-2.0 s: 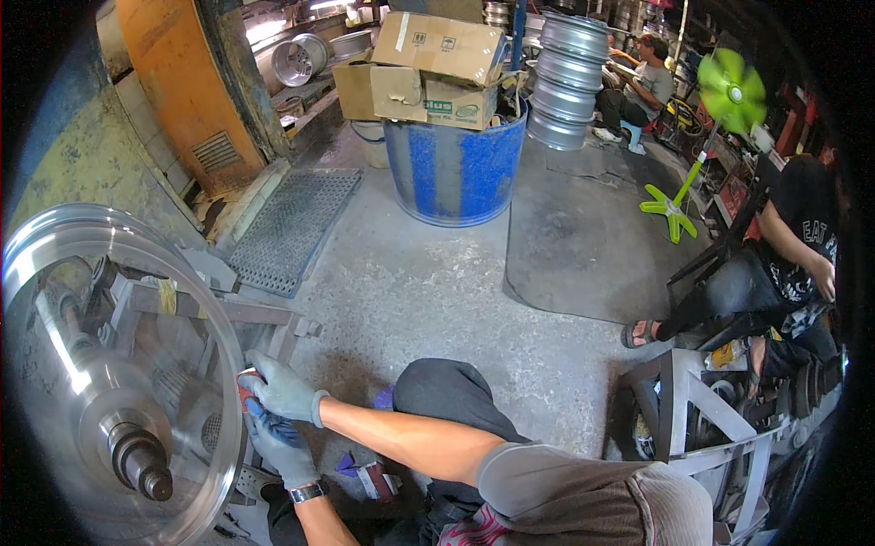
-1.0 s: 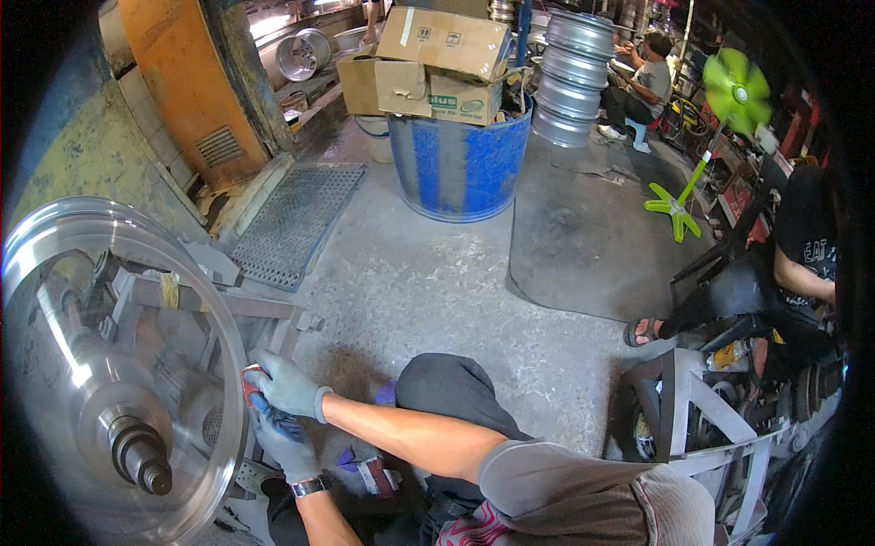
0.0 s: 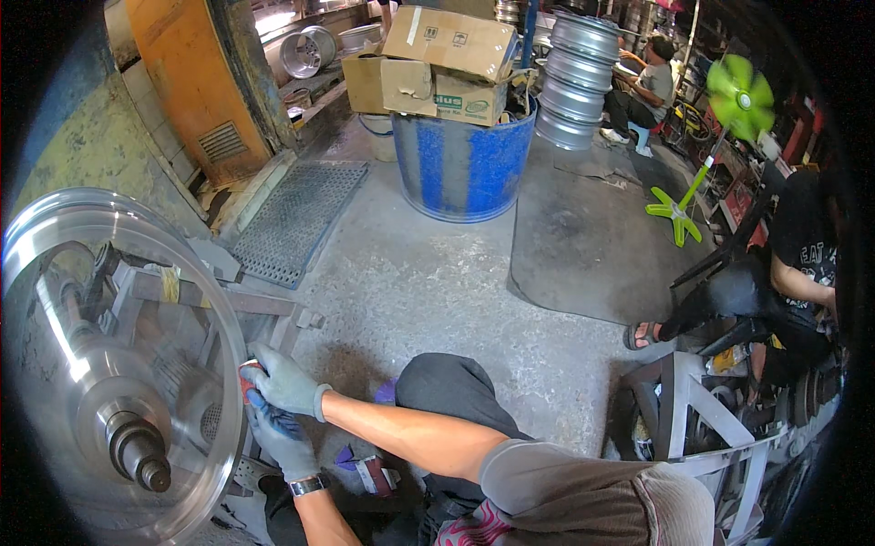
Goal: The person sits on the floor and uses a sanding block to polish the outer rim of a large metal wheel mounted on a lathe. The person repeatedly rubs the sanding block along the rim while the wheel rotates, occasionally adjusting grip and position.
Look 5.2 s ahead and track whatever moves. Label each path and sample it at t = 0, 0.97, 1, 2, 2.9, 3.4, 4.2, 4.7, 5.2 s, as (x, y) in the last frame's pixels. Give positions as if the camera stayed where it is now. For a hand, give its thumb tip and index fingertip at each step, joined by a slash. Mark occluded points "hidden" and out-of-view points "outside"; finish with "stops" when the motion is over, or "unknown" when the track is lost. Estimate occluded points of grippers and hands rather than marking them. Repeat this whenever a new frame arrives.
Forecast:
red sanding block: (249, 377) (252, 379) (251, 379) (261, 375) (251, 374) (251, 365) (246, 369) (266, 360) (252, 369)
right hand: (247, 371)/(247, 362) (249, 371)/(252, 371) (249, 371)/(253, 371) (255, 372)/(256, 373) (242, 370)/(253, 361) (235, 363)/(250, 330) stops

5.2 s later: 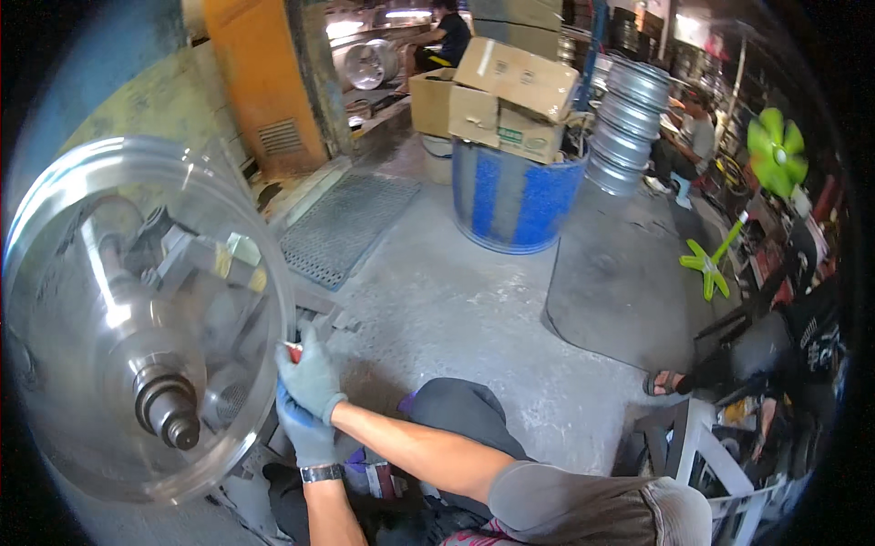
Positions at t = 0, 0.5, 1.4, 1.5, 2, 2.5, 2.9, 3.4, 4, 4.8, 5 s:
right hand: (281, 344)/(300, 322) (281, 347)/(298, 324) (295, 346)/(297, 334) (294, 347)/(297, 336) (301, 347)/(302, 337) (295, 347)/(297, 337) (298, 349)/(298, 341) (299, 349)/(299, 341) (300, 351)/(299, 344) stops

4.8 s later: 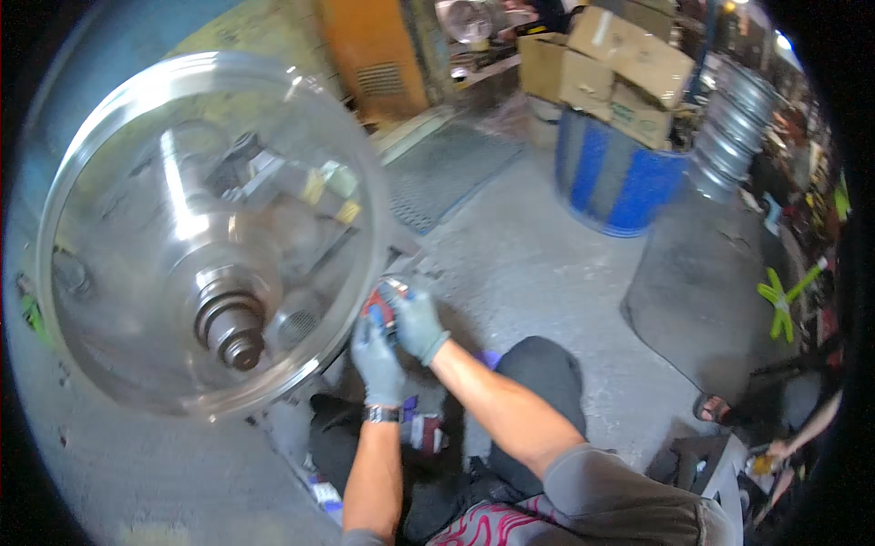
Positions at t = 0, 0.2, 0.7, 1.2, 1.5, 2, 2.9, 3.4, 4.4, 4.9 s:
left hand: (370, 315)/(380, 304) (368, 312)/(380, 303) (366, 313)/(378, 302) (359, 315)/(374, 304) (358, 315)/(374, 305) (356, 316)/(372, 301) (359, 315)/(372, 300) (362, 317)/(375, 306) (368, 314)/(375, 300) (381, 327)/(396, 331)
right hand: (382, 286)/(374, 288) (379, 284)/(372, 284) (373, 288)/(369, 288) (365, 289)/(364, 287) (364, 286)/(362, 284) (363, 288)/(361, 286) (365, 287)/(362, 287) (371, 288)/(361, 296) (372, 291)/(372, 288) (382, 308)/(382, 313)

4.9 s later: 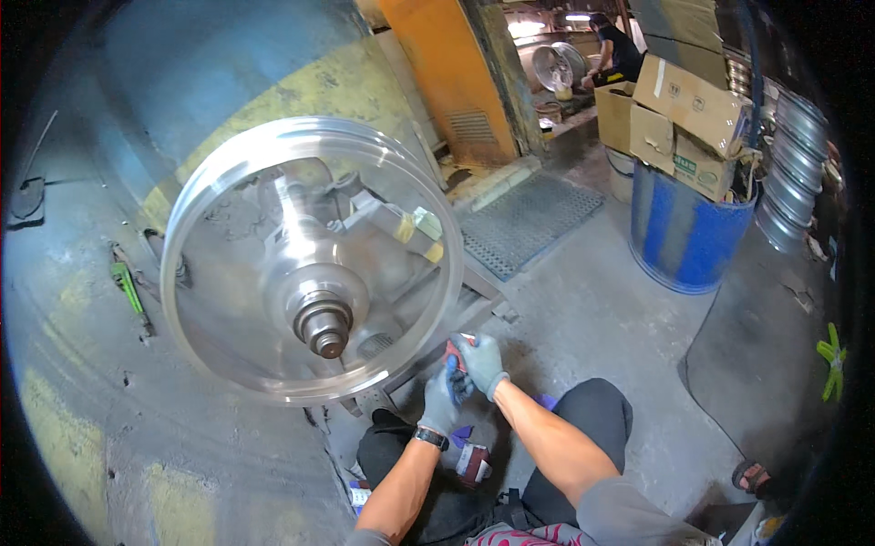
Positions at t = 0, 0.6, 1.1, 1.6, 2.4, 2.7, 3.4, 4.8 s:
red sanding block: (459, 347) (483, 308) (506, 300) (521, 286) (475, 202) (467, 201) (458, 210) (457, 218)
left hand: (447, 356)/(461, 362) (462, 380)/(472, 384) (181, 395)/(184, 369) (227, 424)/(225, 406) (243, 423)/(245, 405) (245, 423)/(242, 403) (276, 417)/(251, 409) (283, 410)/(253, 408)
right hand: (451, 339)/(450, 344) (466, 305)/(457, 306) (508, 277)/(499, 279) (515, 285)/(513, 280) (475, 208)/(472, 189) (466, 208)/(467, 184) (451, 221)/(463, 190) (446, 228)/(467, 192)

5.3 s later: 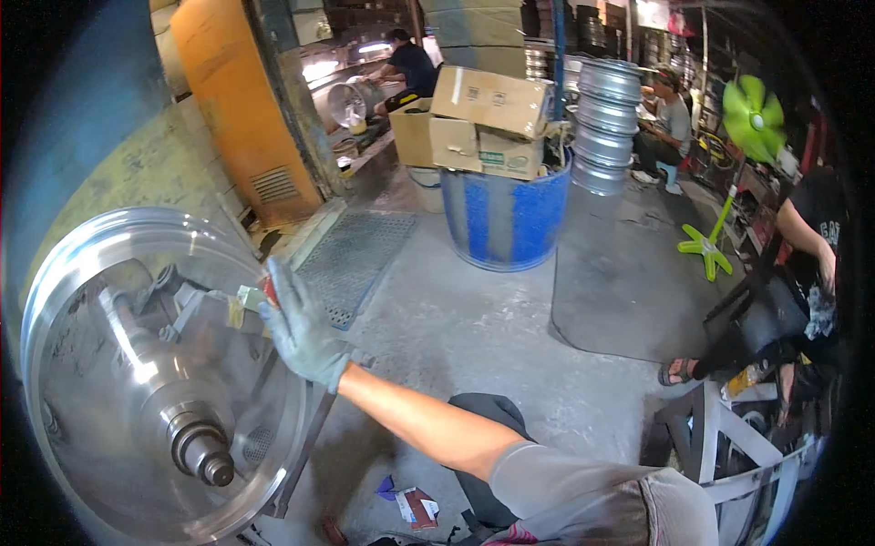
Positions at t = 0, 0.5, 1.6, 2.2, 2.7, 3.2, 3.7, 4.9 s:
right hand: (266, 310)/(279, 260) (270, 305)/(277, 260) (275, 294)/(275, 267) (279, 295)/(275, 270) (270, 306)/(275, 262) (268, 309)/(278, 259) stops

